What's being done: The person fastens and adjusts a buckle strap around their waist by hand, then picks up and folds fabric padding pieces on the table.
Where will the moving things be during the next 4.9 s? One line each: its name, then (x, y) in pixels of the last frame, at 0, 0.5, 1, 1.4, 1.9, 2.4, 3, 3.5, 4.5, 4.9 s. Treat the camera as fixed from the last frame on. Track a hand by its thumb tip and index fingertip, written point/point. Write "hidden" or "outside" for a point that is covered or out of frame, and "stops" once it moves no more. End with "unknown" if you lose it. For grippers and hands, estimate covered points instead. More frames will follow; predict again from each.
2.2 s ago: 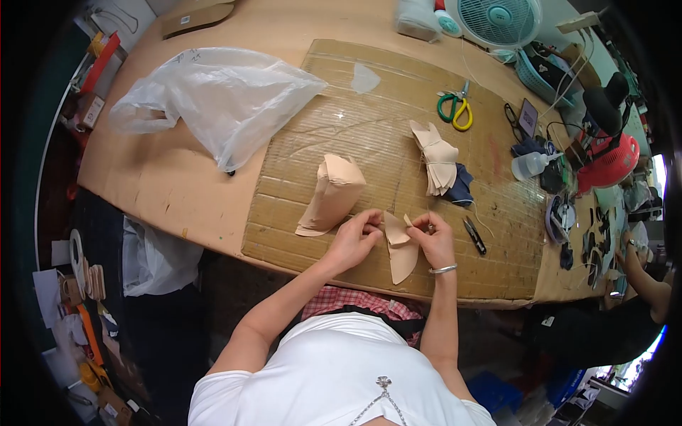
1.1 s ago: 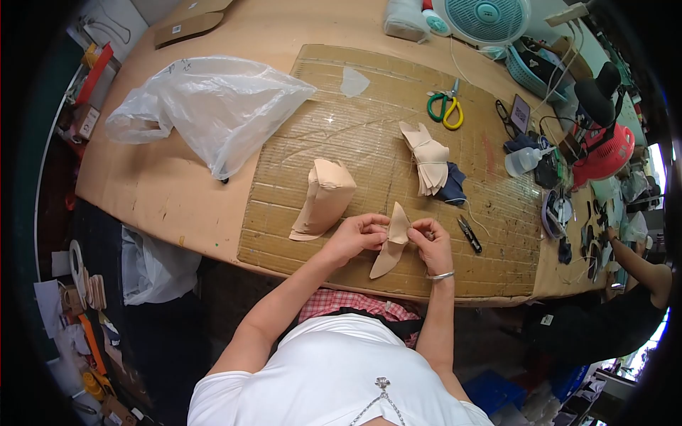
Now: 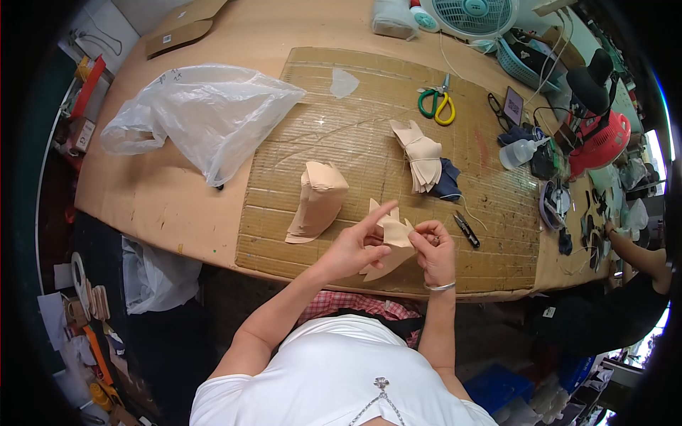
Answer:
beige fabric padding piece: (395, 232) (390, 231) (387, 230) (387, 228) (387, 227) (387, 225) (386, 223) (384, 214) (396, 224) (398, 223)
left hand: (389, 250)/(396, 215) (386, 238)/(389, 222) (385, 238)/(384, 225) (384, 239)/(385, 224) (382, 239)/(385, 221) (383, 236)/(384, 219) (383, 235)/(379, 218) (384, 229)/(373, 214) (387, 236)/(388, 216) (385, 237)/(383, 216)
right hand: (413, 234)/(419, 228) (418, 232)/(421, 227) (405, 244)/(409, 241) (401, 243)/(404, 240) (397, 240)/(400, 240) (398, 240)/(399, 239) (394, 238)/(397, 237) (389, 232)/(391, 241) (395, 237)/(397, 226) (390, 238)/(393, 228)

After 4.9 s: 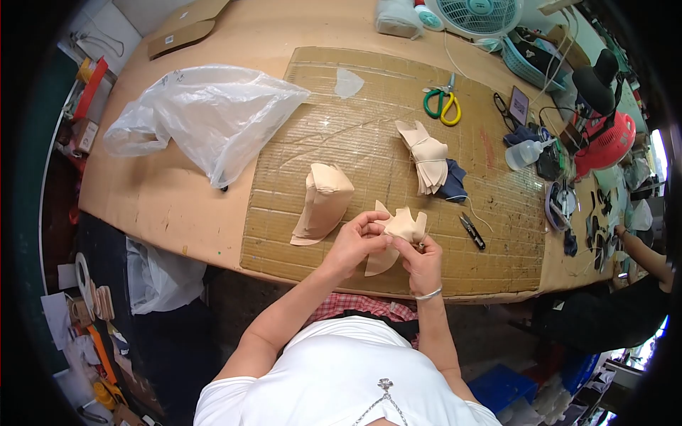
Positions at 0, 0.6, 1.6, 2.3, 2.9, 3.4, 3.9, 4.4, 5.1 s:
beige fabric padding piece: (404, 226) (393, 230) (394, 232) (396, 231) (393, 235) (352, 217) (328, 185) stops
beige fabric padding piece: (380, 258) (380, 258) (380, 258) (380, 258) (380, 258) (380, 258) (380, 258) (374, 242) (373, 251)
left hand: (390, 240)/(389, 219) (385, 240)/(394, 219) (378, 236)/(381, 217) (383, 244)/(383, 218) (387, 253)/(386, 223) (342, 234)/(344, 207) (312, 194)/(304, 173) (304, 196)/(297, 175) (311, 174)/(298, 156)
right hand: (395, 241)/(398, 231) (401, 237)/(395, 239) (404, 240)/(399, 242) (400, 243)/(396, 241) (399, 253)/(397, 252) (374, 214)/(371, 214) (387, 201)/(393, 194) (393, 218)/(398, 215) (380, 215)/(384, 197)

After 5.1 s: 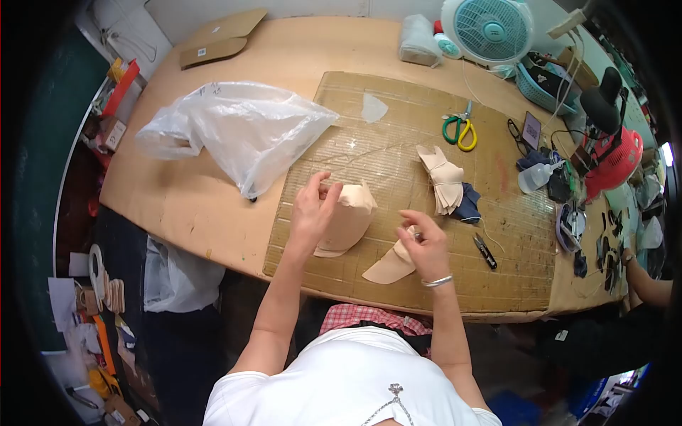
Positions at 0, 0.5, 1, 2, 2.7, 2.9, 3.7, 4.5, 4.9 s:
beige fabric padding piece: (393, 261) (387, 267) (391, 263) (433, 279) (418, 248) (417, 253) stops
left hand: (339, 190)/(328, 173) (349, 204)/(346, 179) (380, 248)/(383, 225) (428, 282)/(435, 268) (413, 255)/(417, 241) stops
right hand: (400, 231)/(404, 215) (367, 228)/(366, 207) (401, 245)/(408, 242) (440, 260)/(444, 252) (438, 265)/(441, 264) (436, 264)/(439, 263) unknown

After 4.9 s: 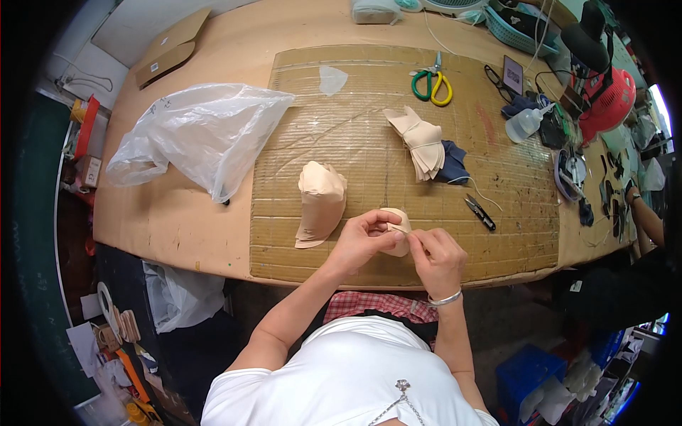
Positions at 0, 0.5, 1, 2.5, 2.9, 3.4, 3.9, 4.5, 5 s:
beige fabric padding piece: (396, 231) (399, 232) (397, 232) (396, 228) (413, 212) (419, 213) (421, 222) (423, 222) (419, 233)
left hand: (399, 234)/(399, 220) (398, 235)/(398, 220) (396, 235)/(399, 217) (396, 228)/(397, 212) (405, 224)/(401, 204) (407, 222)/(404, 203) (410, 232)/(409, 208) (408, 235)/(407, 209) (406, 238)/(411, 220)
right hand: (414, 238)/(417, 237) (418, 239)/(421, 238) (420, 240)/(423, 239) (410, 234)/(413, 234) (414, 227)/(419, 232) (425, 225)/(423, 230) (425, 232)/(426, 229) (422, 236)/(432, 225) (425, 242)/(429, 230)

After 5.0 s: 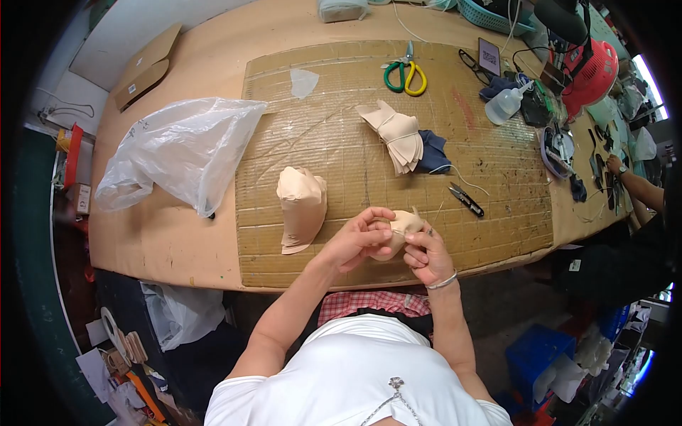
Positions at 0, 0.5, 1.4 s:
left hand: (389, 235)/(393, 215) (393, 237)/(392, 213) (386, 250)/(388, 221)
right hand: (409, 237)/(412, 224) (405, 238)/(413, 224) (396, 249)/(406, 234)

